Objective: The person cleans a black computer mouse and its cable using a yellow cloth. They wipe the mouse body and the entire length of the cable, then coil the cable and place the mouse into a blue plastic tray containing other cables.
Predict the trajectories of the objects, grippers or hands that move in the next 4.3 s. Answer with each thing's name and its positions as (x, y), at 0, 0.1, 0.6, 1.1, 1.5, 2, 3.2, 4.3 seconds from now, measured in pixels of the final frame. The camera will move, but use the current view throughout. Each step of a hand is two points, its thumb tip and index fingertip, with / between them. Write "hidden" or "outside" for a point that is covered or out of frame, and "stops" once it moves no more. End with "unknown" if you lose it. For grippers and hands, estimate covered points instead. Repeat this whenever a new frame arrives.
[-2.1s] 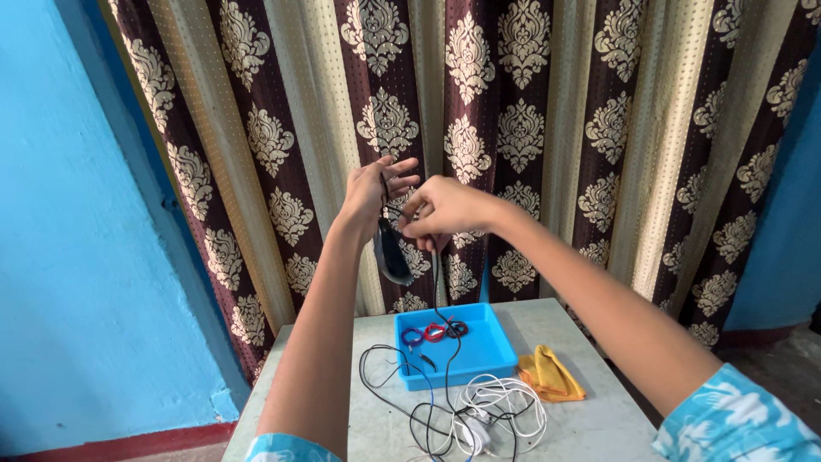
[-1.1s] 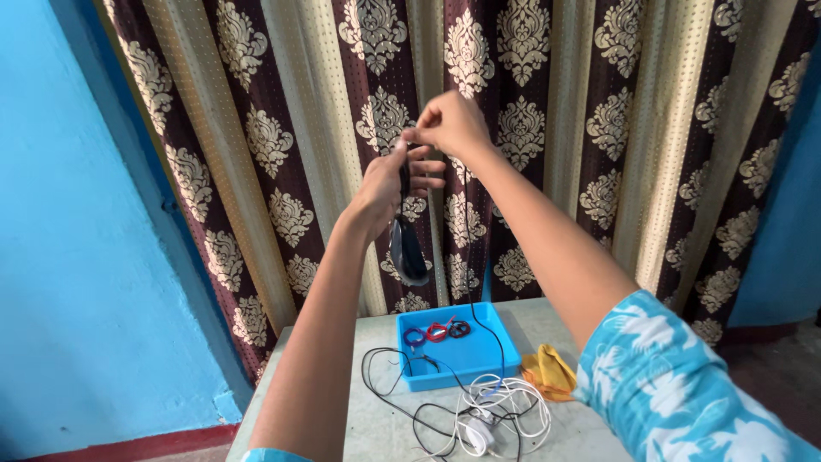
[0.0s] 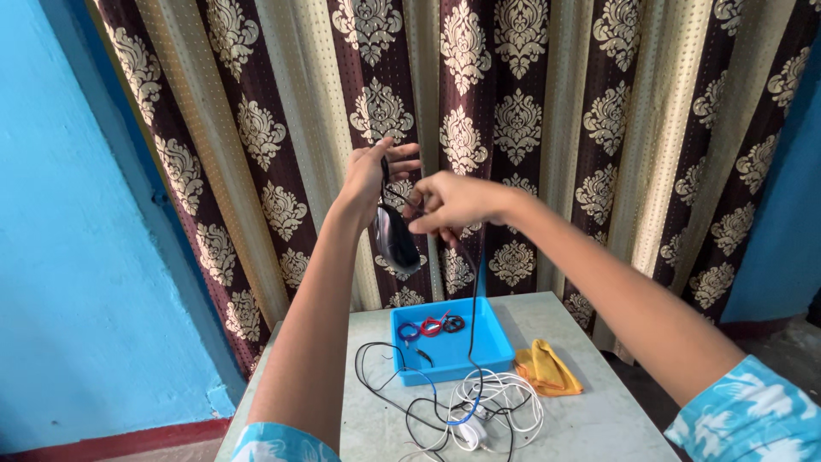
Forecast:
black wired computer mouse: (396, 241) (393, 244) (403, 250) (414, 250) (409, 245) (383, 253) (413, 258) (390, 255)
left hand: (384, 138)/(406, 145) (383, 140)/(405, 148) (385, 139)/(419, 153) (406, 143)/(431, 152) (388, 137)/(413, 141) (384, 152)/(406, 168) (399, 153)/(427, 163) (382, 159)/(412, 175)
right hand: (414, 229)/(412, 213) (414, 215)/(424, 208) (416, 129)/(417, 151) (410, 131)/(427, 133) (410, 186)/(407, 188) (388, 221)/(400, 227) (398, 139)/(413, 145) (404, 235)/(408, 240)

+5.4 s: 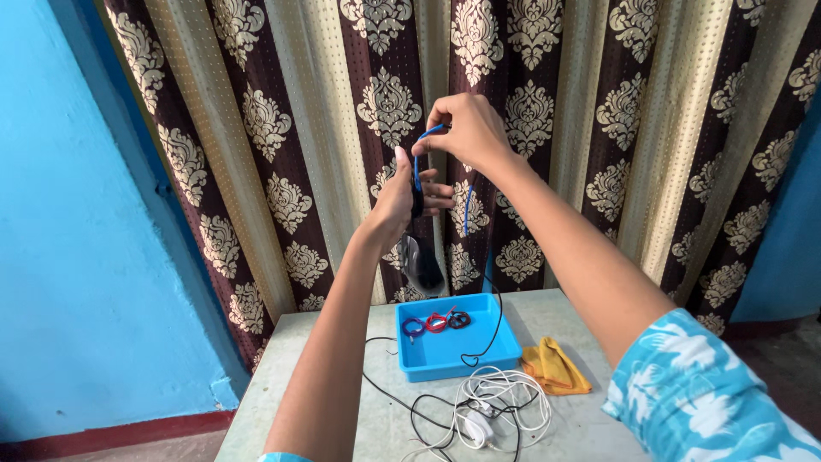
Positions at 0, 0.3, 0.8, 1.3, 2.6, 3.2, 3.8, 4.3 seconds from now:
black wired computer mouse: (421, 263) (419, 262) (411, 257) (394, 258) (420, 256) (388, 255) (415, 263) (418, 259)
left hand: (402, 149)/(434, 172) (412, 158)/(439, 170) (399, 153)/(422, 156) (381, 164)/(398, 168) (404, 148)/(428, 154) (383, 172)/(401, 179) (398, 158)/(430, 174) (409, 146)/(428, 174)
right hand: (417, 149)/(435, 135) (414, 151)/(409, 151) (409, 221)/(411, 225) (408, 237)/(412, 238) (416, 208)/(410, 211) (407, 233)/(413, 229) (418, 152)/(433, 143) (427, 169)/(418, 175)

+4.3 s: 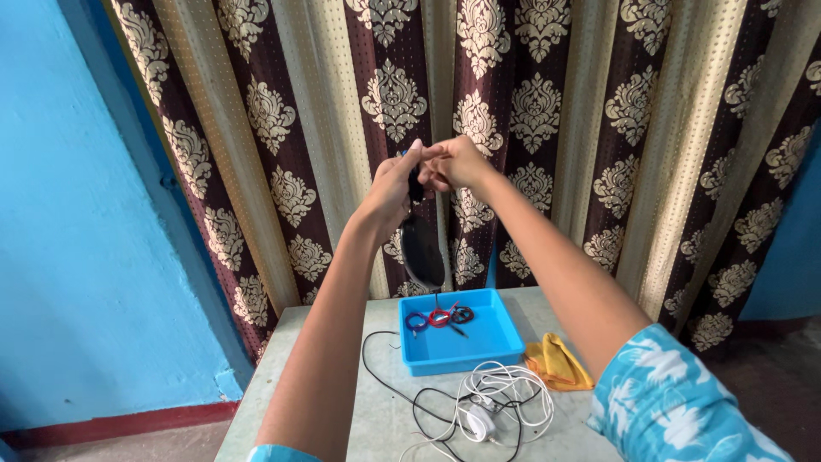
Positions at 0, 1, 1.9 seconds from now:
black wired computer mouse: (422, 254) (389, 258) (429, 269)
left hand: (415, 141)/(433, 170) (390, 167)/(407, 175) (425, 162)/(434, 183)
right hand: (433, 164)/(423, 170) (414, 211)/(429, 217) (424, 158)/(436, 166)

